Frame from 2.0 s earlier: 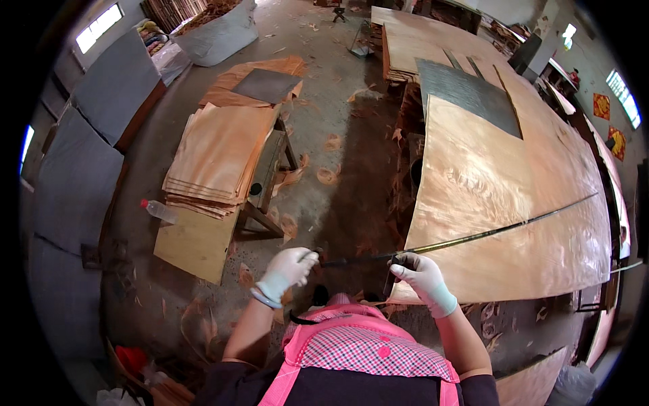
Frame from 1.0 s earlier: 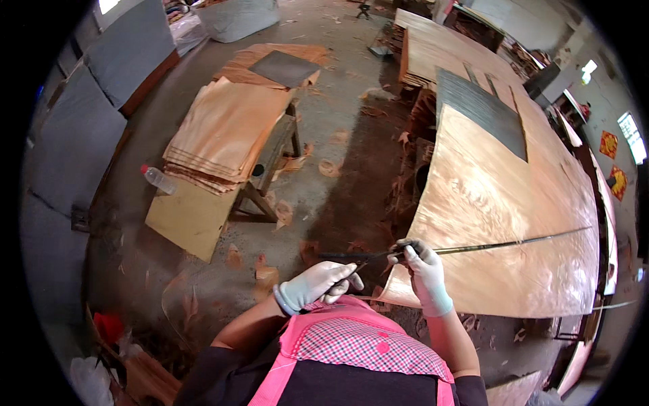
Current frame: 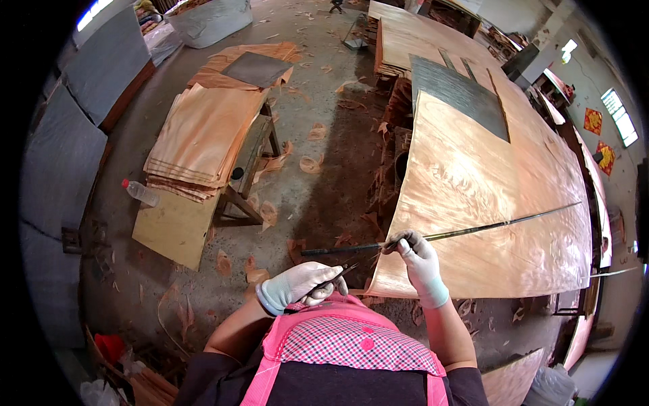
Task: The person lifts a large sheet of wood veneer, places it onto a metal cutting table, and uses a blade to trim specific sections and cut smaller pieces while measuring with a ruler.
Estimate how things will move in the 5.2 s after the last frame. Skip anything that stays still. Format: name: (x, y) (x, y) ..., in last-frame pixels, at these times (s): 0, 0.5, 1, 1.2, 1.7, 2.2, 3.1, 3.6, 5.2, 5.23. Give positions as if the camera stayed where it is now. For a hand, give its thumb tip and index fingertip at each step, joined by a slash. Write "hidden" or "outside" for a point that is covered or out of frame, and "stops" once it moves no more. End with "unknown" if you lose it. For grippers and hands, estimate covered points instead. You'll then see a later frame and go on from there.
small dark knife: (343, 272) (348, 275) (349, 265) (351, 262) (352, 266) (352, 269) (348, 271) (340, 265) (410, 270) (409, 270)
large wood veneer sheet: (477, 198) (477, 198) (477, 198) (477, 198) (477, 198) (477, 198) (477, 198) (477, 198) (483, 224) (483, 223)
left hand: (338, 267)/(343, 293) (340, 274)/(344, 297) (345, 271)/(350, 276) (344, 272)/(350, 275) (345, 276)/(350, 280) (345, 278)/(350, 281) (341, 278)/(346, 282) (339, 276)/(344, 276) (340, 260)/(342, 229) (340, 260)/(342, 230)
right hand: (399, 241)/(392, 239) (390, 249)/(383, 247) (380, 248)/(368, 245) (372, 255)/(365, 256) (371, 256)/(367, 259) (370, 260)/(366, 261) (379, 261)/(380, 248) (345, 264)/(354, 264) (408, 277)/(409, 283) (407, 278)/(408, 283)

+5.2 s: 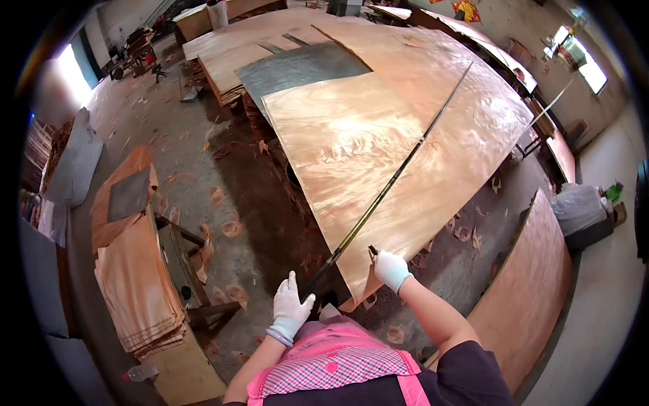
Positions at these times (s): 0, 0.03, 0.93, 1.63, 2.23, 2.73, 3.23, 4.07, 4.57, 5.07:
long black and gold rod: (377, 201) (378, 200) (405, 160) (394, 156) (374, 147) (389, 159) (318, 249) hidden hidden outside
small dark knife: (373, 252) (373, 251) (374, 301) (409, 341) (284, 147) (358, 118) (399, 305) hidden hidden outside
large wood veneer sheet: (401, 162) (400, 162) (427, 133) (421, 141) (393, 130) (422, 142) (461, 160) (471, 166) (512, 246) (527, 298)
left hand: (312, 297)/(291, 273) (312, 296)/(292, 272) (303, 257)/(297, 264) (292, 237)/(284, 242) (269, 243)/(270, 240) (287, 245)/(288, 243) (317, 252)/(321, 257) (311, 318)/(304, 314) (344, 325)/(339, 328) (356, 317)/(362, 324)
right hand: (377, 258)/(382, 261) (376, 259)/(381, 262) (365, 294)/(370, 298) (403, 337)/(398, 346) (277, 161)/(287, 143) (348, 117)/(348, 126) (417, 302)/(412, 299) (361, 278)/(350, 281) (434, 391)/(411, 403) outside

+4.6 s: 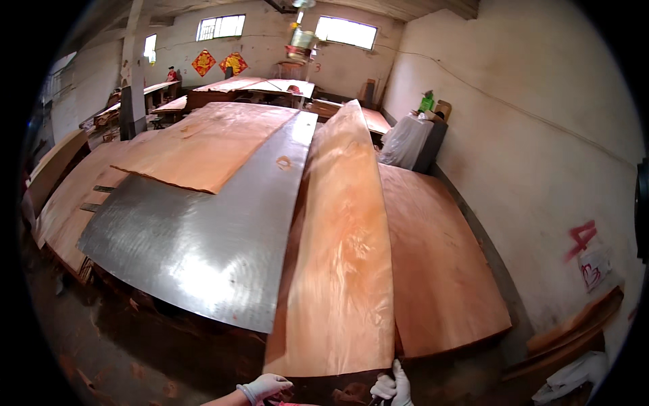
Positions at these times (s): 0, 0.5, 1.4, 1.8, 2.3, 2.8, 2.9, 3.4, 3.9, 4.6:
long black and gold rod: hidden (474, 372) (528, 323) (523, 322) (517, 321) (511, 320) (509, 325) (501, 334) (498, 338) hidden
small dark knife: hidden (463, 370) (523, 309) (521, 308) (519, 308) hidden hidden hidden hidden (495, 339)
large wood veneer sheet: (340, 228) (398, 242) (456, 240) (465, 246) (454, 251) (446, 272) (444, 278) (434, 294) (435, 297) (439, 280)
left hand: (292, 385)/(293, 389) (300, 373)/(313, 373) (359, 338)/(361, 332) (394, 344)/(391, 340) (399, 341)/(398, 341) (403, 356)/(401, 356) (406, 356)/(406, 357) (401, 363)/(399, 365) (400, 367)/(398, 368) (450, 349)/(444, 342)
right hand: (397, 360)/(393, 382) (475, 333)/(479, 350) (518, 308)/(518, 316) (524, 310)/(525, 317) (513, 308)/(514, 312) (506, 316)/(506, 322) (504, 318)/(504, 324) (498, 325)/(498, 330) (496, 332)/(496, 337) (495, 338)/(493, 339)

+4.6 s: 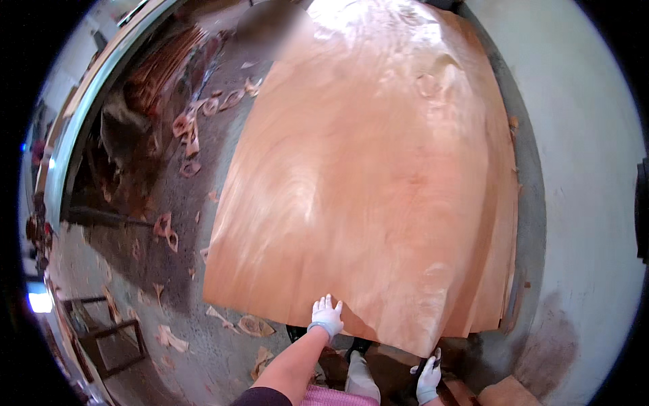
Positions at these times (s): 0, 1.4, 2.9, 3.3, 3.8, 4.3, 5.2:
long black and gold rod: hidden (492, 204) (116, 121) (91, 115) (79, 120) (68, 126) (61, 137)
small dark knife: (437, 355) hidden hidden (79, 192) (88, 113) (87, 100) (82, 101)
large wood veneer sheet: (355, 167) (378, 136) (376, 52) stops
large wood veneer sheet with knot hole: (121, 44) (121, 44) (121, 44) (121, 44) (121, 44) (121, 44) (116, 60)
left hand: (339, 322)/(338, 301) (296, 327)/(286, 314) (105, 288)/(108, 285) (75, 219)/(79, 226) (66, 206)/(71, 215) (62, 196)/(64, 200) (62, 179)/(63, 182)
right hand: (434, 357)/(438, 349) (453, 360)/(446, 367) (94, 177)/(95, 193) (75, 188)/(81, 194) (85, 121)/(87, 121) (84, 105)/(90, 98) (80, 105)/(83, 100)

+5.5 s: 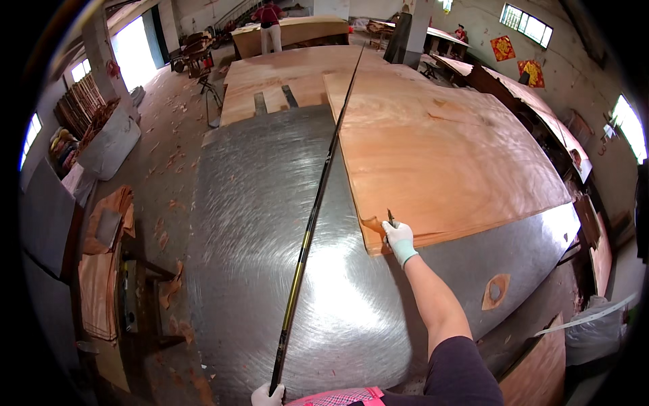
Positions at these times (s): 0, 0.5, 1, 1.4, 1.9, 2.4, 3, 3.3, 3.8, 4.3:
long black and gold rod: (313, 218) (302, 214) (364, 236) (357, 289) (328, 360) (291, 302) (467, 224) stops
small dark knife: (391, 218) (408, 216) outside outside outside outside outside outside (462, 402) (500, 336)
large wood veneer sheet with knot hole: (441, 154) (447, 149) (465, 237) (455, 284) (404, 329) (498, 241) stops
small torn veneer piece: (451, 111) (451, 111) (451, 111) (451, 111) (451, 111) (451, 111) (451, 111) (422, 296) (422, 291) (440, 201)
left hand: (282, 385)/(281, 391) (266, 378)/(266, 384) (269, 351)/(270, 363) (243, 381)/(241, 392) outside (174, 358)/(169, 350) (285, 378)/(283, 368) (383, 375)/(378, 357) (412, 327)/(414, 317) (460, 248)/(459, 240)
right hand: (384, 221)/(383, 227) (400, 223)/(399, 220) outside outside outside outside outside outside (457, 405)/outside (499, 340)/(495, 338)

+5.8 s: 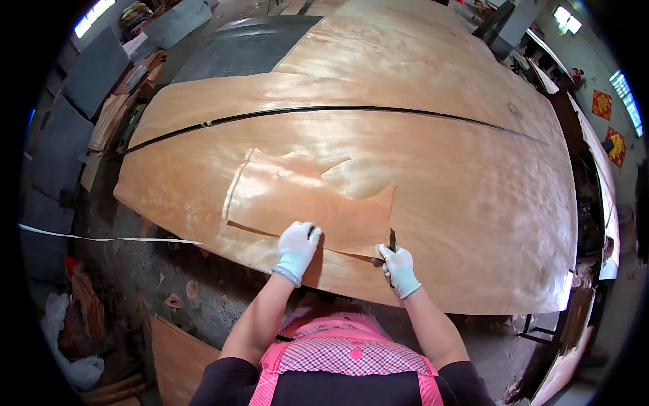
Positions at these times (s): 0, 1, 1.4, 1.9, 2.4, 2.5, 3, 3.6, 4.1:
small dark knife: (392, 242) (344, 253) (404, 237) (321, 225) (360, 214) (363, 214) (386, 257) (407, 251) (362, 245)
left hand: (316, 229)/(310, 227) (315, 233)/(309, 212) (334, 235)/(309, 211) (333, 236)/(298, 209) (333, 233)/(331, 213) (336, 233)/(339, 213) (337, 238)/(352, 218) (336, 236)/(351, 211) (317, 241)/(305, 201)
right hand: (380, 248)/(380, 255) (357, 272)/(348, 244) (425, 236)/(400, 235) (340, 218)/(324, 222) (387, 219)/(363, 209) (390, 221)/(365, 207) (389, 281)/(393, 249) (397, 255)/(410, 231) (371, 245)/(361, 229)

